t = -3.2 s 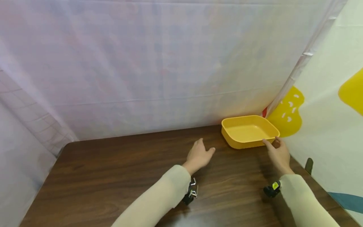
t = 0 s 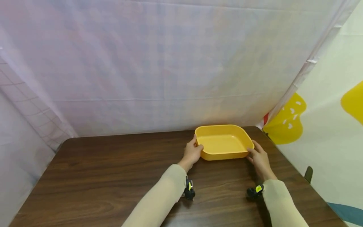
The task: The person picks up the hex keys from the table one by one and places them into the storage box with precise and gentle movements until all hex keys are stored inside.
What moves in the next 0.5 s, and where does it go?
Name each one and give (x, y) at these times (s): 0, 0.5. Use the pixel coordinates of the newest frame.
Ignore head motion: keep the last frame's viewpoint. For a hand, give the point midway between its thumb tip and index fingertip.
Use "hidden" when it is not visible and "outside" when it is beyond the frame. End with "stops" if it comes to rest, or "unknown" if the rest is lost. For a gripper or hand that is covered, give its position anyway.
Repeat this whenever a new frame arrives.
yellow plastic storage box: (224, 142) (213, 142)
left hand: (203, 139) (192, 139)
right hand: (253, 143) (242, 143)

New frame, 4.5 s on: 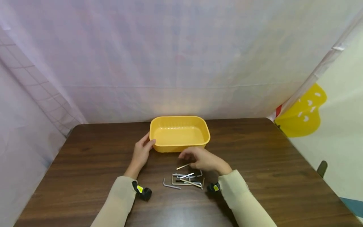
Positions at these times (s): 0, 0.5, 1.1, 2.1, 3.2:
small brassy metal hex key: (183, 166) (183, 166) (183, 163) (186, 162) (186, 155)

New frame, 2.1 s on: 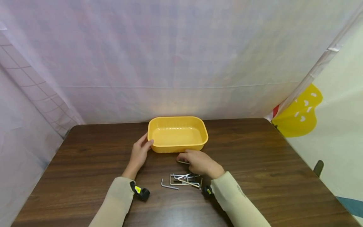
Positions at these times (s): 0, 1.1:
small brassy metal hex key: (184, 163) (184, 155)

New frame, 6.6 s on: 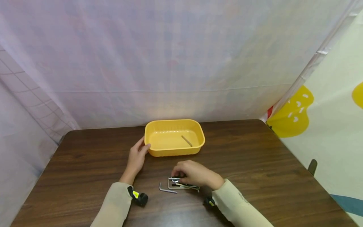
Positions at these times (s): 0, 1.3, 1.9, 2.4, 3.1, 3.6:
short silver hex key: (176, 180) (175, 174) (176, 170) (176, 170) (183, 158) (184, 143)
right hand: (181, 177) (181, 172) (181, 168) (182, 168) (184, 155) (186, 140)

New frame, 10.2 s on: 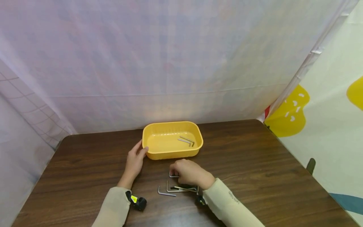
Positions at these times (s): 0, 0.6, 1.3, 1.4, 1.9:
silver L-shaped hex key: (175, 177) (175, 176) (174, 167) (175, 164) (179, 149)
right hand: (183, 175) (183, 174) (181, 166) (182, 163) (185, 149)

